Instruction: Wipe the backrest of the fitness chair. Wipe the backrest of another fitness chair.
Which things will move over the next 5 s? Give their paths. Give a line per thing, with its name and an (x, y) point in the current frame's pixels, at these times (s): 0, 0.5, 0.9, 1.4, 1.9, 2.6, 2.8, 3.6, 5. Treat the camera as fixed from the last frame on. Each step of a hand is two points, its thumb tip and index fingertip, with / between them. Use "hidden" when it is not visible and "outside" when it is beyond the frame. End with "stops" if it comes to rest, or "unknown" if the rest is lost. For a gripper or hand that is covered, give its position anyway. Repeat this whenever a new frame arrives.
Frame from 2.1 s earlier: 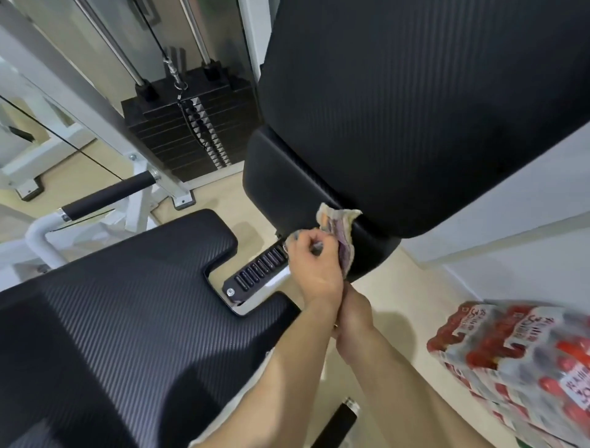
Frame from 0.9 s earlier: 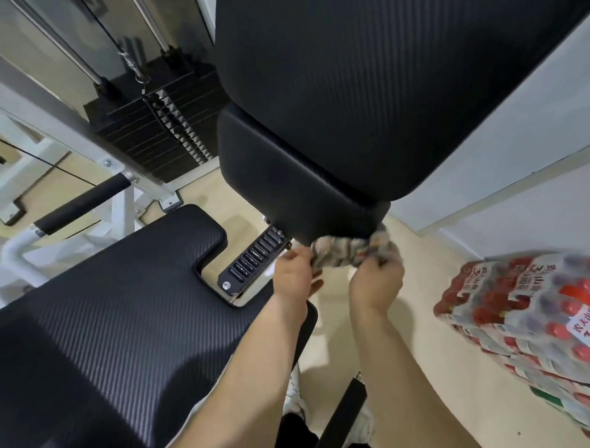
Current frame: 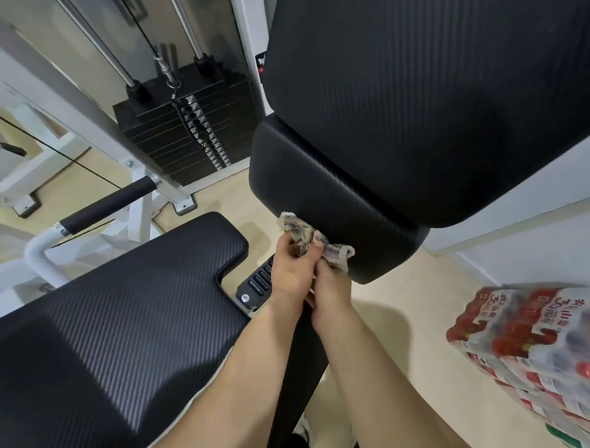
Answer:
striped cleaning cloth: (313, 240) (280, 124) (400, 224) outside hidden hidden hidden hidden hidden
left hand: (325, 241)/(313, 237) (274, 118)/(271, 116) (397, 230)/(403, 223) outside unknown
right hand: (311, 257)/(309, 251) (326, 263)/(316, 246) (382, 297)/(369, 291) outside/(535, 363) unknown

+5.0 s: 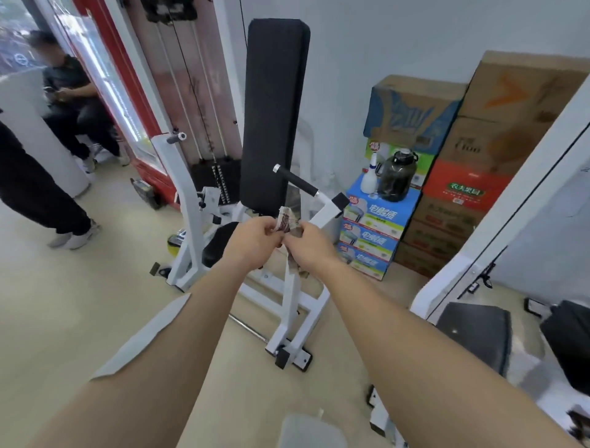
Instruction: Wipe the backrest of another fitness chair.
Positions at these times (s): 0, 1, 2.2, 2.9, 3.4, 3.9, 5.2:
striped cleaning cloth: (287, 224) (233, 113) (265, 29) (255, 27) (243, 21) (285, 13) (306, 69)
left hand: (280, 233)/(274, 242) (229, 104)/(235, 103) (239, 44)/(241, 40) (232, 60)/(237, 56) (234, 39)/(237, 33) (255, 27)/(258, 19) (290, 21)/(293, 23)
right hand: (286, 235)/(288, 240) (234, 97)/(243, 108) (262, 40)/(261, 26) (251, 39)/(251, 24) (243, 22)/(252, 26) (284, 10)/(293, 20) (307, 69)/(300, 70)

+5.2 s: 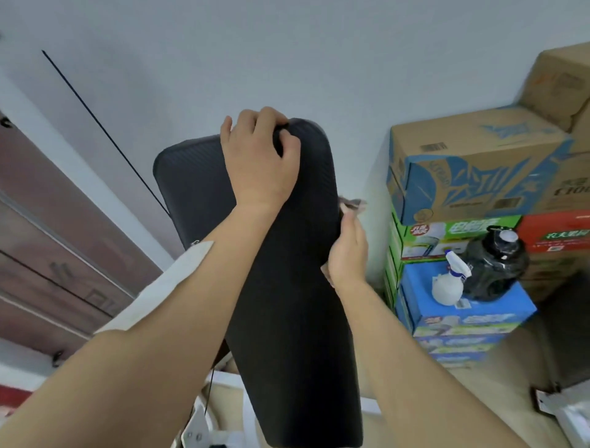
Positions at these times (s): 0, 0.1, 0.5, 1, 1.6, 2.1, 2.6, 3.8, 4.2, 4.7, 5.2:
striped cleaning cloth: (348, 209) (346, 146) (359, 286) (357, 277) outside (363, 332) (316, 221) (238, 333) (268, 393) (273, 259) (315, 381)
left hand: (282, 130)/(285, 128) (281, 131)/(285, 129) (278, 131)/(284, 122) (336, 268)/(341, 265) (378, 394)/(382, 392) (355, 372)/(359, 368) (242, 308)/(248, 302) (199, 336)/(206, 331) (222, 367)/(227, 363) (256, 345)/(266, 327) (285, 415)/(291, 409)
right hand: (351, 210)/(332, 213) (345, 156)/(326, 162) (347, 303)/(348, 293) (354, 288)/(340, 284) (352, 401)/(346, 414) (361, 339)/(349, 332) (297, 244)/(306, 211) (244, 356)/(228, 335) (282, 398)/(260, 385) (277, 280)/(264, 256) (312, 393)/(300, 377)

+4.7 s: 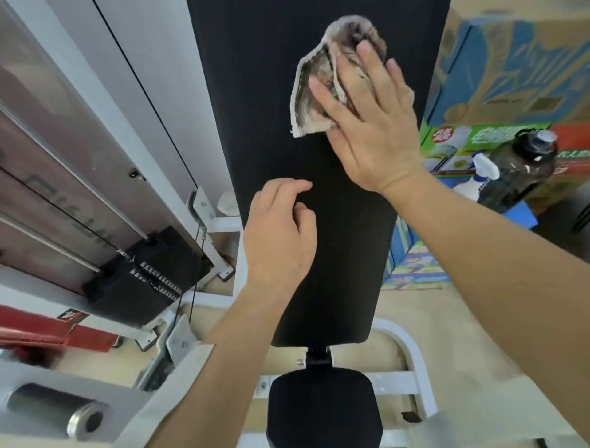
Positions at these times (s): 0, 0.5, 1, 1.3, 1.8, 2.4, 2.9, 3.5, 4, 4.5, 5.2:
striped cleaning cloth: (334, 76) (335, 274) (298, 289) (261, 218) (294, 347) (348, 276) (327, 345) (243, 182) (183, 44) outside (195, 9)
left hand: (299, 201)/(310, 182) (303, 306)/(311, 299) (274, 326)/(282, 322) (241, 320)/(249, 316) (255, 349)/(262, 345) (304, 338)/(312, 334) (299, 368)/(306, 362) (237, 283)/(245, 274) (174, 44)/(178, 25) outside (182, 20)/(190, 14)
right hand: (333, 114)/(321, 70) (329, 287)/(320, 269) (309, 299)/(287, 287) (262, 246)/(248, 220) (315, 348)/(289, 343) (344, 288)/(334, 275) (340, 348)/(320, 341) (253, 206)/(231, 176) (181, 13)/outside outside (254, 44)/outside

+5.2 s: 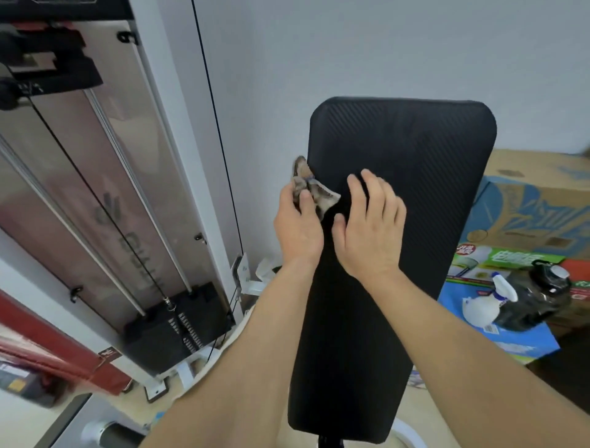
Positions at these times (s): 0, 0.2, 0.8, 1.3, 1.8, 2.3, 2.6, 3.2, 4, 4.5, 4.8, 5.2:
striped cleaning cloth: (311, 188) (305, 261) (295, 294) (287, 396) (307, 442) outside outside (360, 427) (355, 336) (305, 414) (390, 338) (380, 419)
left hand: (303, 195)/(306, 187) (300, 275)/(305, 269) (291, 302)/(301, 311) (282, 399)/(286, 389) (297, 436)/(303, 424) outside outside/(364, 447) (368, 436)/(368, 436) (283, 405)/(296, 397) (263, 409)/(273, 400) (312, 400)/(325, 401) (341, 411)/(354, 416)
right hand: (344, 213)/(360, 175) (342, 270)/(355, 241) (334, 333)/(340, 308) (333, 409)/(330, 397) outside outside/(380, 446) outside outside (357, 341)/(360, 320) (321, 432)/(298, 419) (370, 352)/(365, 333) (373, 433)/(359, 417)

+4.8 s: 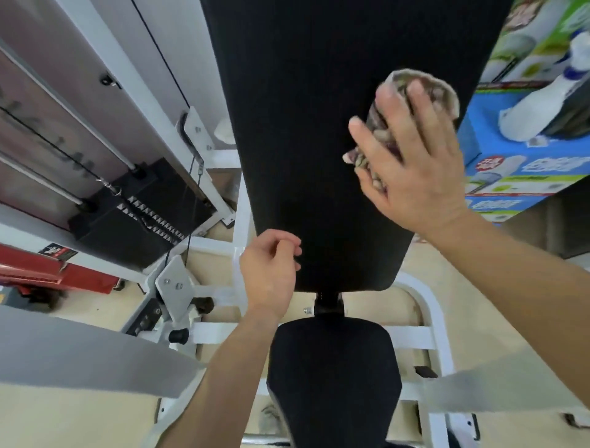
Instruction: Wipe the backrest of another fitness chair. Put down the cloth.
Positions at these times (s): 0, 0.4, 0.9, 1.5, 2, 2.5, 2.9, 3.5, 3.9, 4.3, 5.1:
striped cleaning cloth: (406, 115) (384, 262) (451, 118) (411, 216) (420, 145) outside outside (392, 173) hidden hidden hidden
left hand: (284, 245)/(301, 242) (330, 255)/(348, 257) (363, 214)/(386, 215) (382, 225)/(409, 227) (297, 132)/(328, 122) (157, 19)/(187, 1) (101, 57)/(128, 37) (305, 178)/(299, 166) unknown
right hand: (368, 155)/(359, 117) (375, 278)/(358, 262) (450, 107)/(499, 80) (440, 195)/(440, 183) (412, 134)/(467, 104) outside (316, 53)/outside (376, 204)/(399, 112) unknown

